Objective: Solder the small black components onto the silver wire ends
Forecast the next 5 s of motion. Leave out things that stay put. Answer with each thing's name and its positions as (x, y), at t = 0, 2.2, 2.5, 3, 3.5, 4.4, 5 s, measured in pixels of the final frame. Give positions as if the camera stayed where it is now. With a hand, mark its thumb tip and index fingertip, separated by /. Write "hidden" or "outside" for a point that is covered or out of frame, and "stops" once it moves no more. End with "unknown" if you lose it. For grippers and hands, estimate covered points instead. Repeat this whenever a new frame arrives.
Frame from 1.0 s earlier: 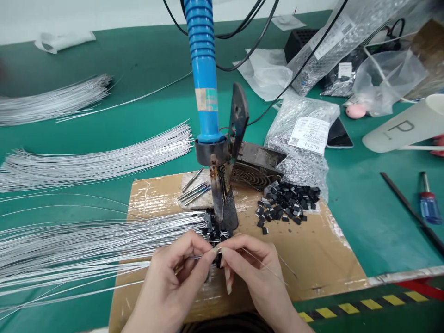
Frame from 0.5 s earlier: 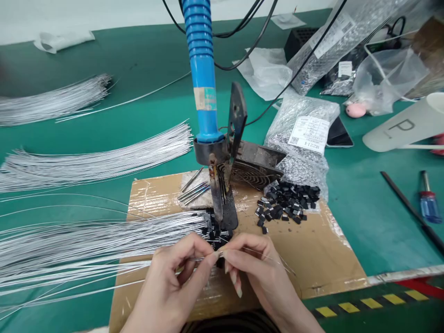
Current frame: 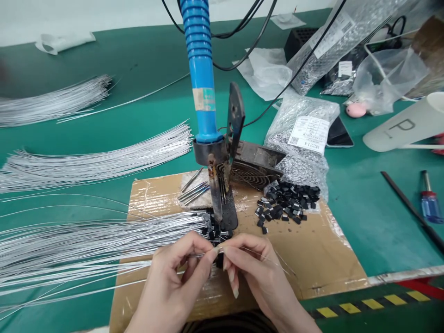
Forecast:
thin solder wire: (266, 261) (264, 258) (263, 258) (281, 265) (296, 271) (269, 263) (266, 266)
small black component: (264, 229) (264, 229) (264, 229) (264, 229) (267, 227) (223, 241) (226, 241)
left hand: (214, 248)/(216, 267) (214, 249)/(217, 262) (212, 248)/(216, 259) (214, 246)/(216, 253) (212, 245)/(213, 252) (218, 246)/(217, 257) (219, 244)/(219, 256)
right hand: (226, 250)/(223, 262) (226, 246)/(222, 257) (226, 246)/(221, 257) (249, 241)/(231, 243) (269, 228)/(267, 228) (229, 240)/(222, 241) (238, 240)/(224, 233)

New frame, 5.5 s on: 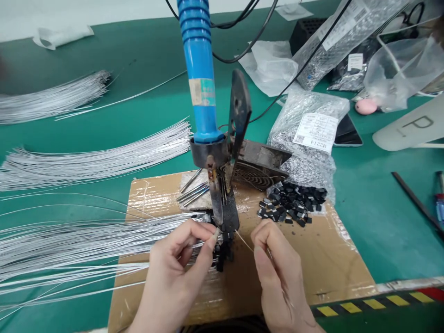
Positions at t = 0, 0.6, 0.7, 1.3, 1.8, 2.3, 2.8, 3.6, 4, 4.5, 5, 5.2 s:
thin solder wire: (265, 262) (260, 266) (259, 266) (259, 267) (259, 268) (256, 268) (256, 270) stops
few silver-white wires: (97, 270) (100, 268) (100, 268) (98, 269) (93, 271) (92, 272) (92, 272) (89, 273) stops
left hand: (216, 237)/(217, 246) (215, 232)/(214, 240) (215, 232)/(215, 239) (213, 230)/(215, 237) (213, 230)/(214, 237) (213, 230)/(214, 239) stops
right hand: (258, 243)/(258, 262) (240, 245)/(249, 262) (240, 246)/(247, 262) (238, 245)/(248, 262) (238, 247)/(246, 263) (238, 249)/(244, 264) (238, 248)/(243, 265) (236, 249)/(241, 263) (237, 248)/(241, 263) stops

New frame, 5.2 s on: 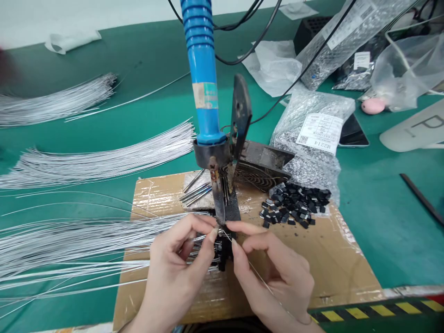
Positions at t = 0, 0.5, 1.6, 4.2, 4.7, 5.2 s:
few silver-white wires: hidden hidden hidden (66, 184) (70, 182) (73, 222)
left hand: (215, 233)/(217, 241) (215, 233)/(217, 241) (216, 233)/(218, 243) (133, 161)/(136, 161) (141, 161)/(143, 164) (132, 238)/(128, 252)

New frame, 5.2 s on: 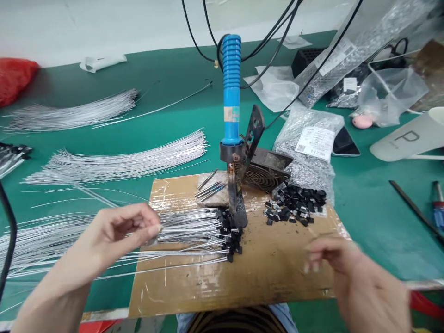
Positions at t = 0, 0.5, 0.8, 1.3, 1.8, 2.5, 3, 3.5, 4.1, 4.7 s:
thin solder wire: hidden (270, 271) (270, 272) (268, 271) (264, 272) (270, 264) (271, 260) (272, 260) (267, 258) (267, 258)
few silver-white wires: (114, 205) (130, 225) (131, 227) (133, 228) (132, 245) (134, 244) stops
left hand: (157, 223)/(153, 236) (178, 241)/(171, 260) (181, 244)/(175, 263) (184, 241)/(180, 259) (224, 263)/(229, 264) (227, 245)/(223, 260) (228, 243)/(226, 262) (230, 244)/(228, 262) (226, 243)/(227, 257) (226, 243)/(228, 256)
right hand: (316, 244)/(296, 255) (235, 252)/(241, 267) (239, 253)/(243, 271) (237, 256)/(242, 270) (236, 255)/(239, 272) (239, 246)/(229, 248) (236, 247)/(231, 253) (237, 245)/(234, 257) (239, 242)/(233, 251) (240, 239)/(234, 251)

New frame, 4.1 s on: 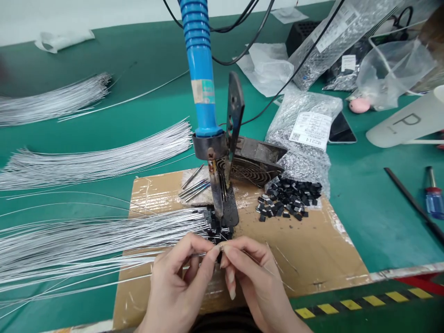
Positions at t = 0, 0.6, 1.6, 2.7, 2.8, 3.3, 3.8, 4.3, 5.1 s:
thin solder wire: (258, 265) (258, 265) (262, 266) (264, 262) (264, 264) (281, 266) (299, 274) (282, 261) (268, 264)
few silver-white wires: (101, 264) (100, 264) (101, 264) (102, 264) (102, 264) (104, 263) (104, 264) (106, 263) (111, 260)
small black component: (262, 218) (262, 218) (262, 218) (262, 218) (262, 218) (262, 218) (265, 216) (236, 235) (226, 245)
left hand: (214, 248)/(215, 263) (214, 248)/(216, 262) (213, 248)/(215, 257) (216, 249)/(216, 260) (216, 249)/(217, 258) (214, 246)/(216, 252) (212, 246)/(214, 248) (218, 247)/(219, 255) (225, 248)/(222, 258)
right hand: (227, 248)/(221, 258) (227, 245)/(222, 257) (224, 251)/(221, 253) (228, 250)/(225, 261) (228, 250)/(224, 258) (242, 239)/(238, 238) (268, 219)/(266, 220) (241, 236)/(236, 238) (232, 241)/(224, 243)

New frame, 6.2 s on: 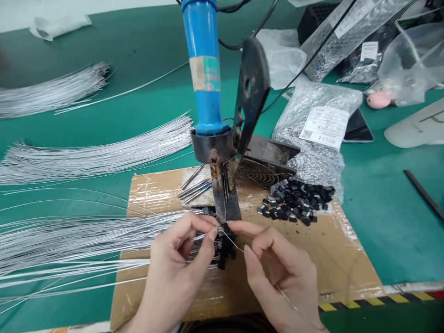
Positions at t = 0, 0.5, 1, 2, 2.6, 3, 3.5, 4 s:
few silver-white wires: (101, 266) (100, 266) (98, 267) (91, 271) (89, 272) (87, 274) (85, 275) (83, 276)
right hand: (244, 249)/(254, 272) (244, 246)/(254, 269) (244, 247)/(254, 268) (245, 247)/(250, 269) (241, 250)/(250, 271) (243, 249)/(249, 269) (242, 249)/(246, 267) (240, 248)/(246, 266)

